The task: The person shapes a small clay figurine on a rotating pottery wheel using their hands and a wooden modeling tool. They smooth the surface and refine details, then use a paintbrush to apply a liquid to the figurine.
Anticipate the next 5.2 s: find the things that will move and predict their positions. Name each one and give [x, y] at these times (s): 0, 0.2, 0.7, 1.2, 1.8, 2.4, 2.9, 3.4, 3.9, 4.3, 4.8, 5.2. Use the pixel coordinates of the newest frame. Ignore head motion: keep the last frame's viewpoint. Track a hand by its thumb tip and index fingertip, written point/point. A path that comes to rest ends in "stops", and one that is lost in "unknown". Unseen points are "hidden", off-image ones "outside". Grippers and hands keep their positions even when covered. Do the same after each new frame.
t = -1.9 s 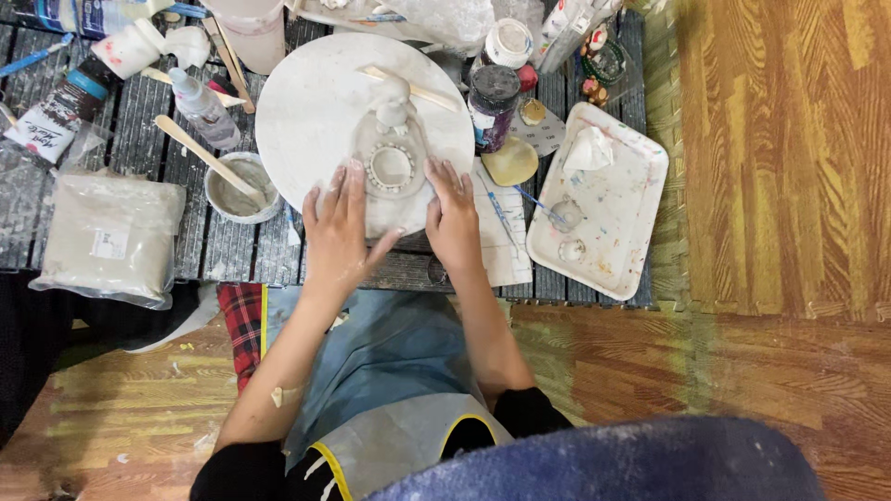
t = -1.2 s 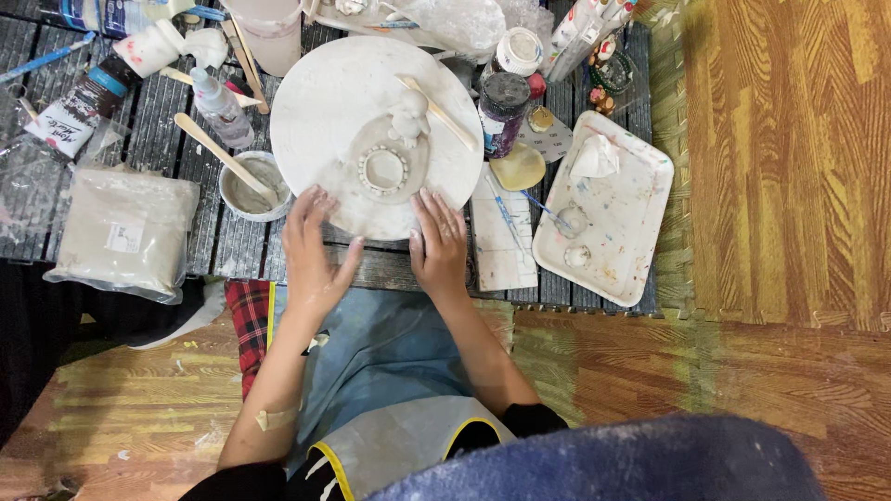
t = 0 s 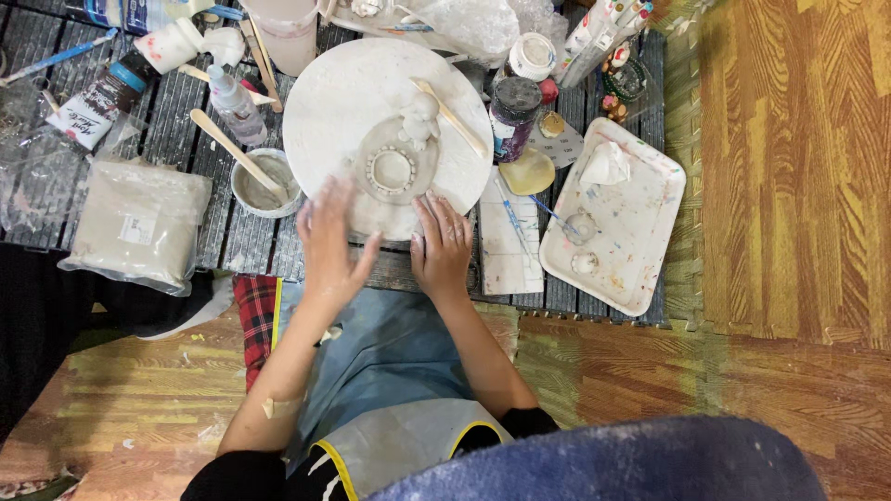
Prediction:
clay figurine with small bowl on oval base: [400, 152] [400, 152] [400, 152] [400, 152] [400, 152] [407, 149] [411, 143] [409, 149] [409, 149] [409, 149] [388, 158] [370, 139]
left hand: [377, 236]/[347, 186] [377, 225]/[344, 174] [370, 220]/[340, 174] [371, 221]/[344, 175] [370, 221]/[344, 177] [384, 240]/[370, 199] [390, 176]/[380, 140] [393, 210]/[373, 170] [403, 249]/[400, 219] [410, 246]/[402, 205] [352, 240]/[323, 195] [377, 216]/[357, 173]
right hand: [416, 233]/[419, 200] [417, 232]/[419, 199] [417, 230]/[420, 198] [417, 231]/[419, 198] [415, 231]/[418, 198] [450, 201]/[457, 173] [454, 163]/[437, 130] [456, 200]/[442, 175] [454, 227]/[441, 201] [418, 241]/[427, 206] [462, 213]/[463, 199] [434, 207]/[435, 192]

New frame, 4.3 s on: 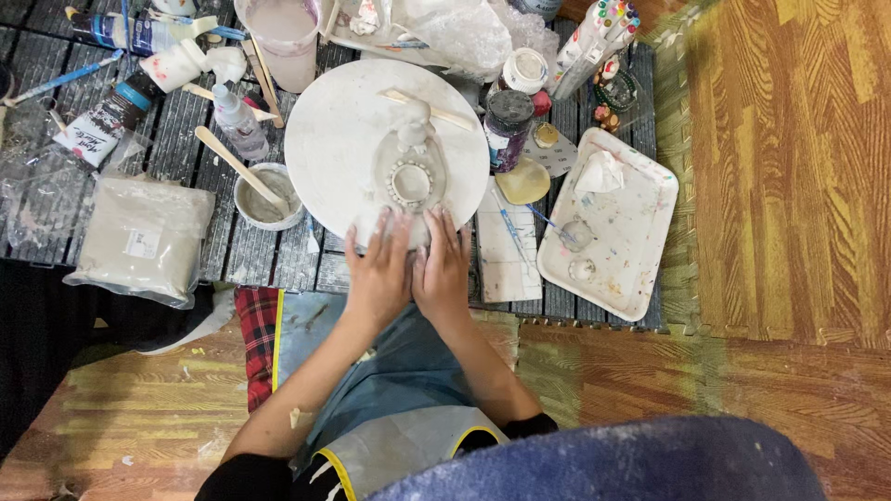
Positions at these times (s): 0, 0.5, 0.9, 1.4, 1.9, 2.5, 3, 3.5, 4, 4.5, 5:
clay figurine with small bowl on oval base: [411, 160] [392, 169] [374, 151] [372, 139] [373, 140] [373, 140] [373, 140] [372, 141] [381, 166] [393, 169] [414, 165]
left hand: [413, 254]/[405, 214] [356, 248]/[329, 204] [381, 224]/[362, 183] [422, 198]/[387, 157] [401, 209]/[379, 173] [389, 178]/[386, 159] [415, 156]/[408, 129] [395, 152]/[403, 127] [352, 188]/[342, 148] [336, 205]/[328, 173] [378, 235]/[357, 190]
right hand: [421, 249]/[429, 215] [463, 221]/[464, 207] [436, 216]/[437, 202] [410, 235]/[418, 211] [409, 237]/[413, 213] [408, 239]/[413, 213] [408, 239]/[412, 213] [411, 240]/[412, 214] [461, 199]/[452, 175] [457, 229]/[457, 220] [455, 194]/[457, 149]

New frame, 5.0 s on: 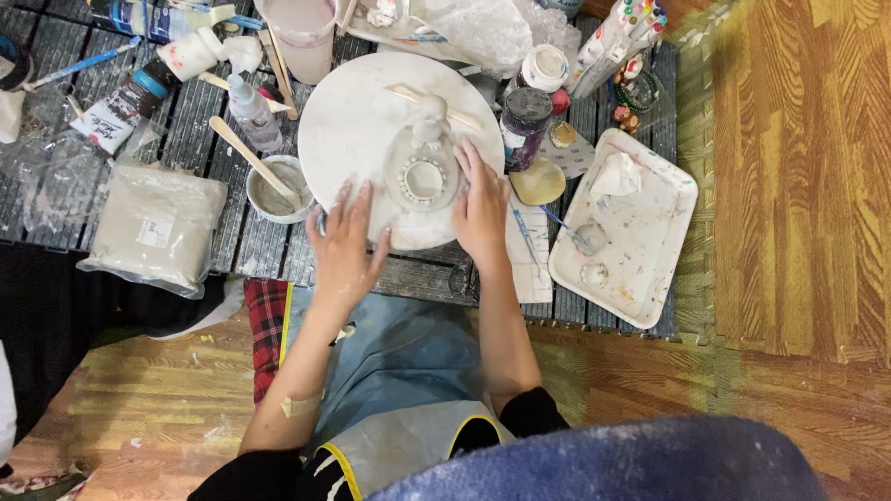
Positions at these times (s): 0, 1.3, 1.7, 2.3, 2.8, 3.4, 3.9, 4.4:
clay figurine with small bowl on oval base: [423, 160] [425, 159] [425, 159] [425, 159] [423, 160] [417, 162] [426, 161] [436, 141]
left hand: [385, 231]/[364, 184] [398, 232]/[386, 186] [401, 234]/[386, 189] [402, 233]/[387, 187] [431, 227]/[428, 198] [423, 227]/[425, 200] [399, 221]/[367, 163] [406, 214]/[403, 186]
right hand: [464, 191]/[468, 145] [452, 243]/[459, 197] [450, 235]/[465, 192] [464, 228]/[476, 195] [462, 187]/[468, 161] [447, 200]/[455, 172] [476, 194]/[486, 169] [470, 186]/[485, 165]

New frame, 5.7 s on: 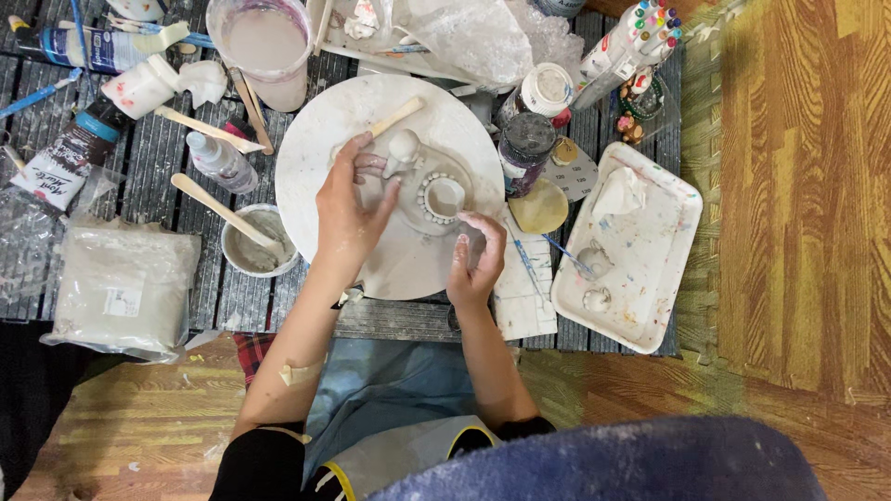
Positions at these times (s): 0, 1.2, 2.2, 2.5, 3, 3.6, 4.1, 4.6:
left hand: [396, 185]/[365, 134] [406, 194]/[395, 156] [399, 191]/[364, 148] [401, 182]/[383, 143] [388, 178]/[377, 165] [394, 179]/[379, 167] [390, 185]/[378, 167] [379, 185]/[376, 160]

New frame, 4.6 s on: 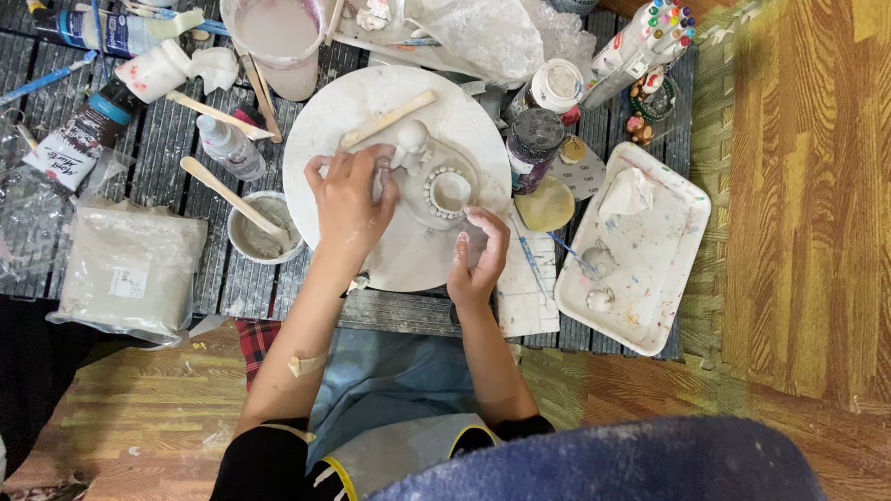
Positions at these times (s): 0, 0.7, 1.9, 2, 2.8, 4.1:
clay figurine with small bowl on oval base: [432, 174] [434, 175] [415, 199] stops
left hand: [388, 178]/[386, 153] [380, 157]/[383, 146] [344, 205]/[333, 169] [345, 205]/[332, 167] [346, 207]/[335, 169] [355, 207]/[337, 170]
right hand: [463, 234]/[471, 217] [462, 234]/[471, 217] [449, 181]/[453, 159] [449, 181]/[453, 164] [445, 172]/[451, 149] [447, 179]/[449, 161]

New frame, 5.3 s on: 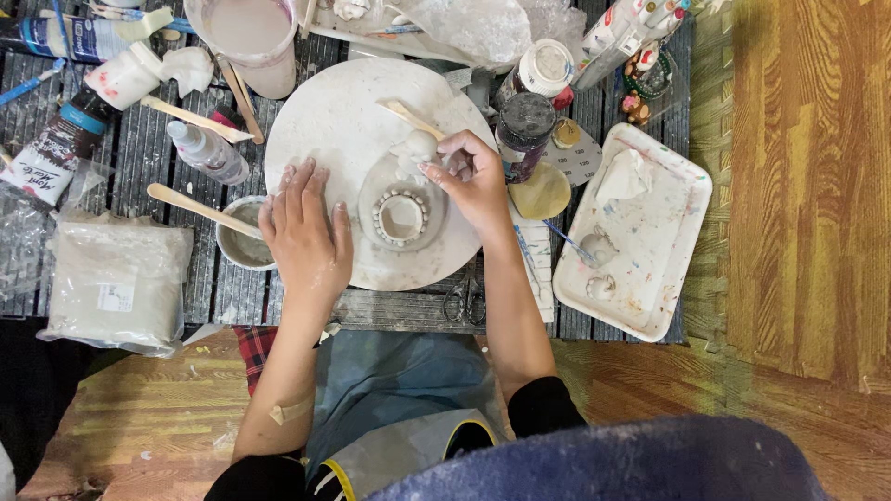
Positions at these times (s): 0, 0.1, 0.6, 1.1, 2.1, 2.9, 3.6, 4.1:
right hand: [424, 171]/[439, 155] [426, 166]/[441, 155] [439, 152]/[437, 148] [430, 162]/[434, 145] [434, 159]/[433, 144] [447, 165]/[448, 143] [435, 181]/[437, 143] [431, 169]/[432, 142]

